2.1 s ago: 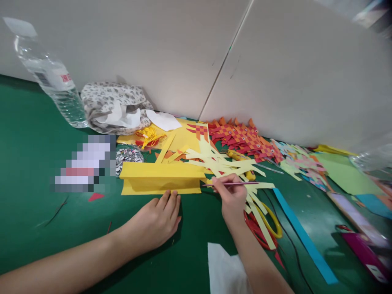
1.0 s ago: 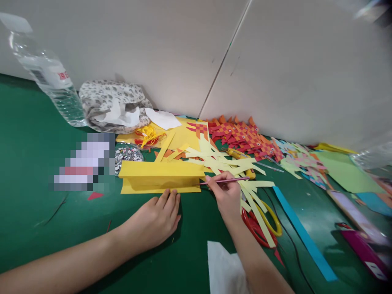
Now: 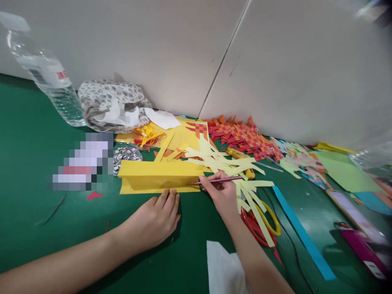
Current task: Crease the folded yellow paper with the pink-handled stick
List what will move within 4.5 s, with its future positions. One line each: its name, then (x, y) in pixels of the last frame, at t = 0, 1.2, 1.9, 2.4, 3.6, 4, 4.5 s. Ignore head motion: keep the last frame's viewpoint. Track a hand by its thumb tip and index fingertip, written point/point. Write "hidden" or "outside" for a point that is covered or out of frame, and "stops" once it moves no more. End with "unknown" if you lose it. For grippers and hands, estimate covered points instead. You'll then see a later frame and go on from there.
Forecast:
folded yellow paper sheet: (161, 176) (160, 176) (161, 176) (168, 174) (182, 156) (197, 150) (193, 149)
pink-handled craft knife: (218, 180) (217, 181) (231, 181) (231, 183) (230, 185) (237, 183) (236, 182)
narrow yellow paper strip: hidden hidden hidden (165, 189) (159, 203) (149, 203) (179, 177)
left hand: (178, 214)/(179, 197) (178, 214)/(179, 197) (177, 215)/(179, 197) (175, 213)/(183, 198) (177, 221)/(186, 212) (168, 230)/(167, 206) (179, 202)/(179, 184)
right hand: (200, 176)/(208, 184) (199, 178)/(206, 184) (215, 172)/(219, 179) (218, 171)/(215, 172) (208, 174)/(221, 176) (217, 171)/(229, 175) (215, 172)/(227, 175)

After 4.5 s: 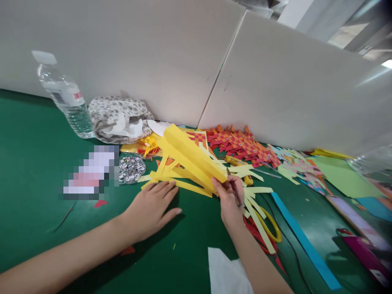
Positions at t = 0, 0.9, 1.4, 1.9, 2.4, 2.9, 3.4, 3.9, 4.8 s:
folded yellow paper sheet: (192, 158) (174, 175) (176, 183) (176, 192) (180, 191) (180, 192) (184, 191) (184, 184) (179, 178)
pink-handled craft knife: (234, 188) (221, 187) (232, 197) (208, 209) (191, 208) (190, 204) (189, 203) (191, 212) (201, 201)
narrow yellow paper strip: (180, 185) hidden hidden (177, 174) stops
left hand: (180, 208)/(180, 191) (156, 180)/(144, 166) (156, 190)/(158, 184) (154, 204)/(155, 201) (155, 204)/(155, 198) (147, 207)/(147, 204) (150, 202)/(148, 202) (157, 192)/(155, 192) (162, 193)/(159, 181)
right hand: (214, 179)/(225, 181) (206, 183)/(213, 181) (213, 186)/(224, 188) (199, 202)/(187, 203) (183, 198)/(181, 207) (180, 205)/(184, 203) (182, 197)/(185, 202) (179, 217)/(174, 209) (182, 208)/(190, 208)

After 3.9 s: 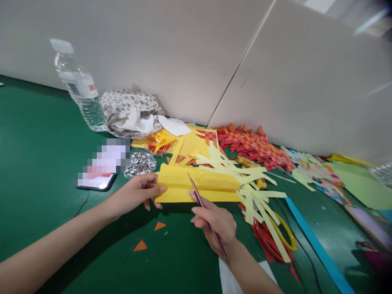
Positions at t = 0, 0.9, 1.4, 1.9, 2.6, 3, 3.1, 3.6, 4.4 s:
folded yellow paper sheet: (197, 185) (192, 178) (194, 160) (210, 180) (204, 184) (206, 187) (206, 187) (206, 189) (192, 177)
pink-handled craft knife: (207, 215) (217, 204) (232, 202) (228, 210) (238, 207) (228, 207) (228, 207) (223, 209) (261, 196)
left hand: (171, 191)/(167, 190) (176, 192)/(171, 179) (174, 186)/(169, 172) (190, 210)/(182, 192) (185, 206)/(177, 184) (186, 208)/(178, 184) (185, 208)/(178, 184) (186, 208)/(177, 185) (173, 192)/(164, 174)
right hand: (193, 219)/(189, 210) (195, 210)/(207, 211) (224, 190)/(218, 190) (198, 198)/(217, 203) (206, 191)/(226, 198) (198, 199)/(207, 181) (197, 199)/(205, 181) (194, 202)/(202, 192) (239, 179)/(250, 190)

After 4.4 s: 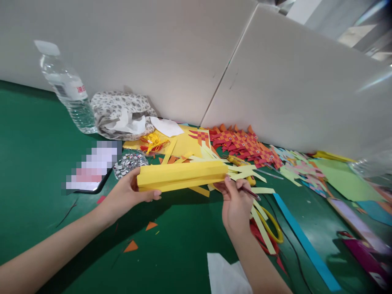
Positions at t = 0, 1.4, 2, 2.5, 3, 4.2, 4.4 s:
folded yellow paper sheet: (182, 176) (181, 177) (183, 179) (186, 181) (190, 192) (189, 190) (189, 189)
pink-handled craft knife: (247, 191) (200, 197) (197, 199) (197, 201) (206, 223) (192, 201) (190, 200)
left hand: (163, 191)/(156, 174) (160, 195)/(164, 175) (153, 185)/(147, 179) (149, 190)/(143, 186) (150, 194)/(144, 191) (151, 200)/(143, 199) (149, 202)/(144, 198)
right hand: (227, 176)/(238, 186) (184, 203)/(187, 206) (185, 203)/(183, 201) (184, 205)/(185, 208) (199, 228)/(196, 211) (188, 199)/(186, 201) (188, 197)/(181, 199)

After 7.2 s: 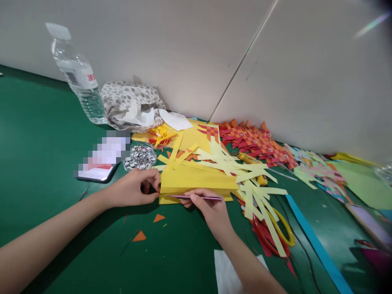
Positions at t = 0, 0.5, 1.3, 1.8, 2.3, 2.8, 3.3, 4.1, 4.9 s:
folded yellow paper sheet: (198, 183) (198, 183) (198, 183) (198, 183) (198, 183) (198, 184) (197, 184) (197, 183) (189, 185)
pink-handled craft knife: (195, 197) (193, 198) (194, 197) (192, 198) (195, 198) (198, 197) (201, 196) (196, 198) (225, 195)
right hand: (189, 194)/(185, 195) (187, 195)/(183, 196) (188, 194)/(183, 195) (187, 196)/(183, 197) (189, 195)/(185, 197) (192, 195)/(189, 197) (191, 193)/(196, 197) (186, 195)/(192, 199) (213, 192)/(217, 196)

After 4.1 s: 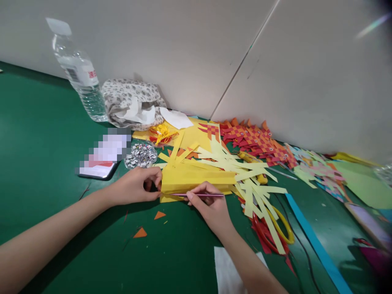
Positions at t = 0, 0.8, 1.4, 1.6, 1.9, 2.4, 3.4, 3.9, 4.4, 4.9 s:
folded yellow paper sheet: (197, 181) (190, 183) (191, 194) (187, 193) (188, 189) (193, 190) stops
pink-handled craft knife: (197, 195) (225, 193) (217, 196) (205, 195) (208, 190) (206, 202) (200, 200) (194, 201) (202, 204) (194, 203)
right hand: (187, 192)/(192, 196) (214, 189)/(218, 194) (208, 195)/(197, 191) (193, 208)/(194, 201) (203, 196)/(197, 196) (215, 193)/(192, 195) (190, 195)/(191, 199) (185, 196)/(185, 201) (192, 196)/(194, 205) (184, 199)/(184, 204)

